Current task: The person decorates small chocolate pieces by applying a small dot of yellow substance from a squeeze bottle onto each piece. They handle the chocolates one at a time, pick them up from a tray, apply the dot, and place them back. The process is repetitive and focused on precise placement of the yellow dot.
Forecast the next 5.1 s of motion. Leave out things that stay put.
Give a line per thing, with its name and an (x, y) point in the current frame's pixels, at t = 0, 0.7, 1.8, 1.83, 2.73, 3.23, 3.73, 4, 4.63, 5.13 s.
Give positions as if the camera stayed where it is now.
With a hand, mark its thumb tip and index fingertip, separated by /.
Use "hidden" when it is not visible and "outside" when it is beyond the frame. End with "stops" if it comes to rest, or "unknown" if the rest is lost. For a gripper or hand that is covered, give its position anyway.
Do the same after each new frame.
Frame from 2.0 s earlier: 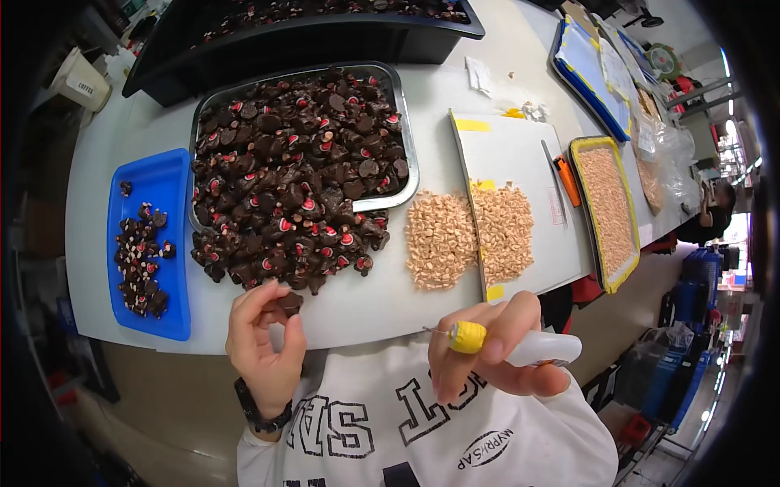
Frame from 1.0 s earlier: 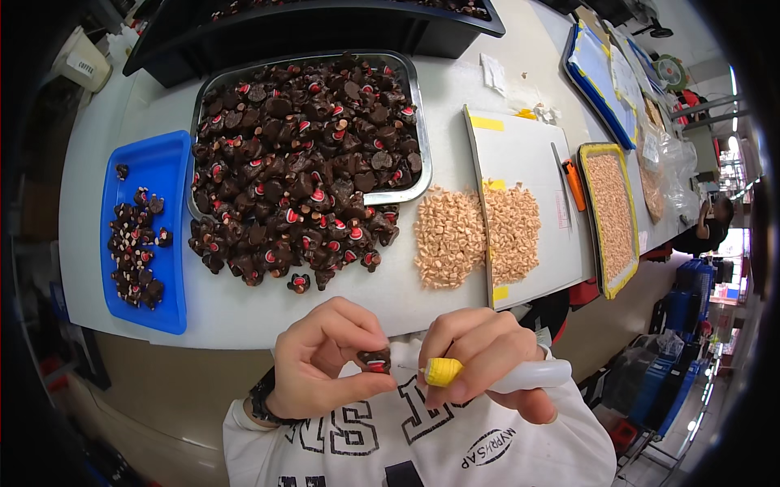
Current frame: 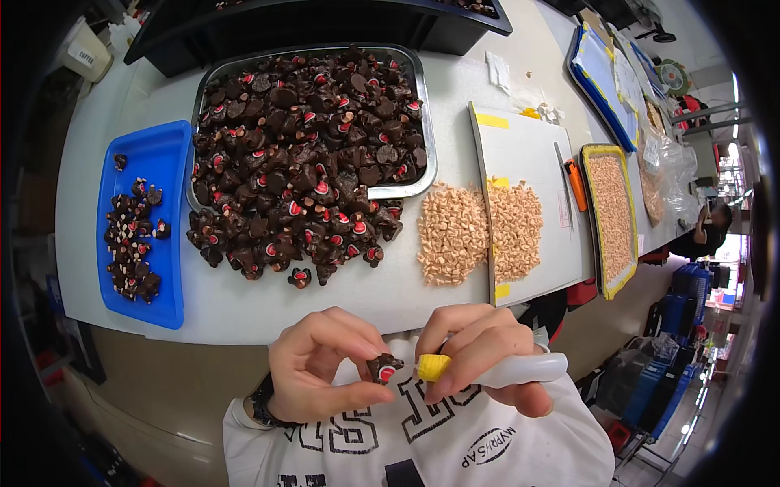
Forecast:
squeeze bottle with yellow cap: (506, 369) (502, 369) (494, 374) (496, 374) (495, 376) (516, 370) (491, 315) (472, 306) (488, 302) (496, 360)
small chocolate-brown figure with red mark: (384, 368) (377, 361) (379, 358) (380, 358) (380, 355) (374, 353) (376, 341) (380, 345) (393, 345) (404, 366)
left hand: (389, 399)/(367, 348) (380, 396)/(361, 340) (377, 388)/(362, 338) (377, 387)/(364, 338) (378, 383)/(362, 334) (371, 382)/(355, 332) (374, 371)/(366, 320) (379, 373)/(374, 324) (390, 369)/(389, 324) (405, 388)/(401, 350)
right hand: (561, 411)/(439, 385) (548, 419)/(433, 380) (525, 431)/(429, 380) (524, 432)/(429, 381) (520, 432)/(429, 378) (550, 417)/(455, 378) (471, 314)/(473, 313) (464, 301)/(460, 294) (469, 295)/(478, 293) (425, 375)/(467, 367)

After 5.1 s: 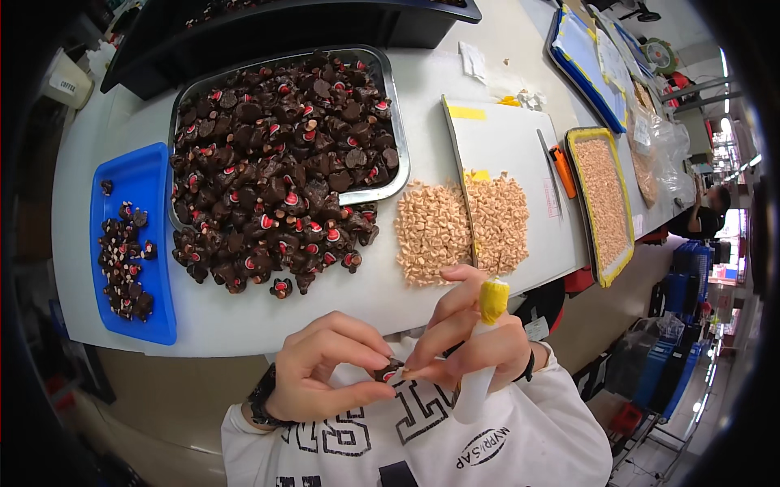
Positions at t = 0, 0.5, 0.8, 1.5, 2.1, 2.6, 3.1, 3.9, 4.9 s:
squeeze bottle with yellow cap: (479, 363) (471, 359) (462, 371) (551, 276) (507, 367) (506, 369) (490, 359) (505, 59) (507, 65)
small chocolate-brown figure with red mark: (386, 371) (390, 370) (400, 402) (376, 364) (393, 382) (391, 371) (380, 355) (162, 344) (140, 310)
left hand: (390, 393)/(381, 356) (390, 386)/(389, 381) (384, 405)/(394, 417) (392, 383)/(391, 346) (385, 403)/(409, 345) (385, 395)/(393, 342) (378, 378)/(390, 324) (153, 360)/(150, 319) (119, 286)/(109, 276)
right hand: (408, 379)/(448, 371) (412, 388)/(443, 366) (421, 417)/(432, 394) (530, 261)/(547, 260) (422, 348)/(460, 382) (431, 355)/(476, 381) (414, 358)/(447, 377) (509, 83)/(500, 52) (559, 166)/(561, 161)

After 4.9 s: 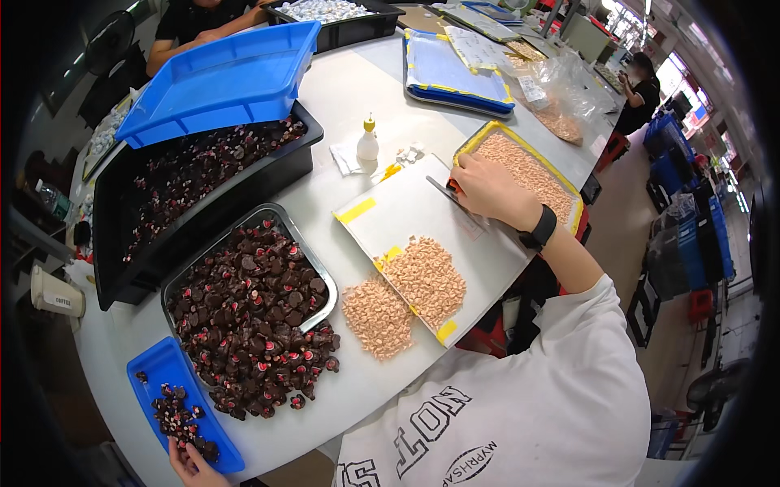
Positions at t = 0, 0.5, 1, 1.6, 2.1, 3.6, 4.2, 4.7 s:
orange lighter: (455, 186) (452, 185) (418, 166) (407, 131) (397, 126) stops
left hand: (186, 444)/(174, 439) outside (227, 477)/(224, 471) (257, 462)/(255, 454) (290, 449)/(289, 441) (305, 430)/(305, 425) stops
right hand: (464, 188)/(464, 182) (452, 189)/(451, 178) (416, 177)/(412, 155) (385, 133)/(403, 141) (382, 133)/(399, 139) (369, 130)/(393, 139) stops

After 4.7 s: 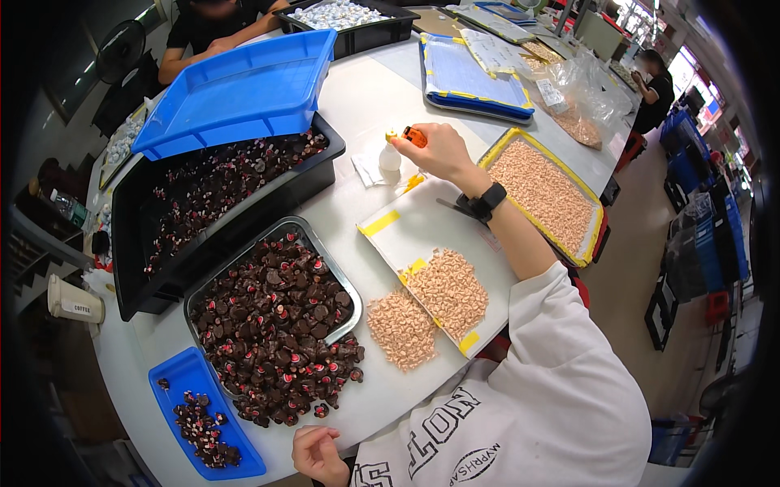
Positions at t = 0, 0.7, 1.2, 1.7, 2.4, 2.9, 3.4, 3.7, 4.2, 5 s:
orange lighter: (416, 138) (413, 139) (414, 138) (410, 140) (420, 127) (416, 136) (414, 137) (414, 133) (428, 116) (417, 132)
right hand: (394, 142)/(414, 149) (393, 146)/(410, 151) (392, 143)/(412, 151) (390, 146)/(407, 150) (396, 130)/(409, 141) (394, 140)/(410, 150) (393, 141)/(410, 148) (396, 138)/(415, 137) (414, 121)/(428, 110) (404, 136)/(416, 137)

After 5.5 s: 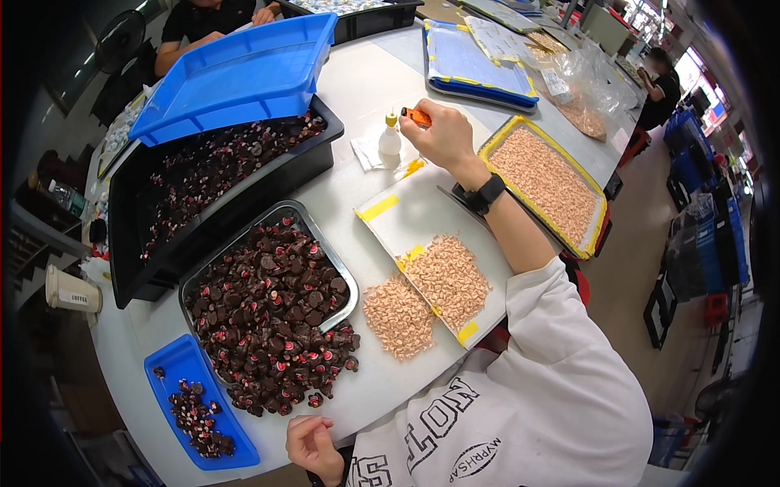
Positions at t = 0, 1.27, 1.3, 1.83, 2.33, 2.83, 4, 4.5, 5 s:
squeeze bottle with yellow cap: (389, 142) (389, 142) (389, 142) (389, 132) (500, 230) (495, 365) (483, 407) (468, 411) (454, 438)
orange lighter: (418, 117) (474, 202) stops
small chocolate-brown figure with red mark: hidden hidden hidden hidden hidden hidden (285, 408) (286, 415) (328, 439)
left hand: (320, 425)/(320, 419) (322, 418)/(324, 412) (323, 419)/(324, 413) (319, 414)/(321, 407) (310, 415)/(308, 407) (316, 417)/(314, 412) (304, 418)/(288, 417) (295, 423)/(278, 422) (336, 447)/(319, 426)
right hand: (402, 119)/(417, 120) (414, 183)/(393, 155) (411, 184)/(390, 157) (398, 169)/(379, 143) (461, 252)/(463, 262) (447, 395)/(456, 362) (468, 428)/(473, 395) (443, 434)/(435, 410) (427, 459)/(404, 439)

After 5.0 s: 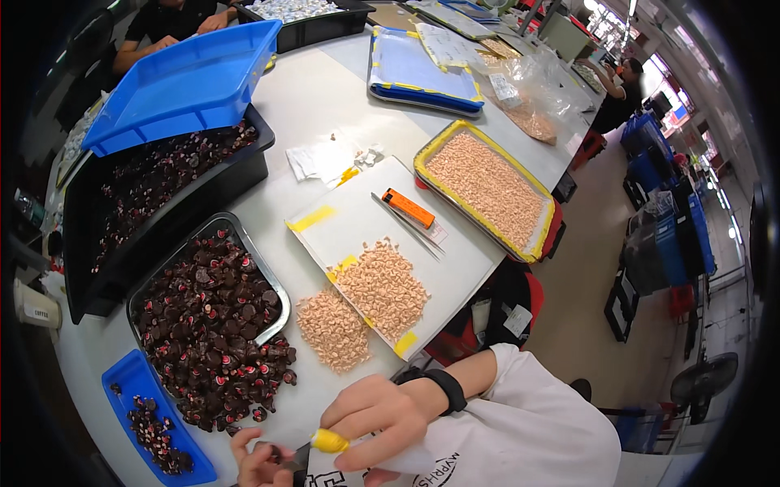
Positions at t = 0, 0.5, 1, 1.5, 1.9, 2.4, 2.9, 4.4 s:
squeeze bottle with yellow cap: (384, 455) (377, 436) (365, 440) (359, 438) (356, 435) (357, 430) (353, 432) (382, 375)
small chocolate-brown figure with red mark: (274, 454) (305, 441) (313, 447) (311, 446) (308, 445) (307, 441) (307, 441) (305, 448)
left hand: (284, 462)/(264, 441) (320, 459)/(293, 424) (328, 468)/(301, 431) (327, 467)/(299, 430) (325, 467)/(298, 430) (323, 462)/(297, 430) (323, 459)/(295, 430) (327, 464)/(288, 443)
right hand: (365, 475)/(337, 455) (425, 466)/(337, 437) (404, 453)/(334, 441) (385, 444)/(330, 439) (378, 444)/(331, 441) (378, 441)/(335, 437) (372, 443)/(332, 438) (377, 380)/(355, 368)

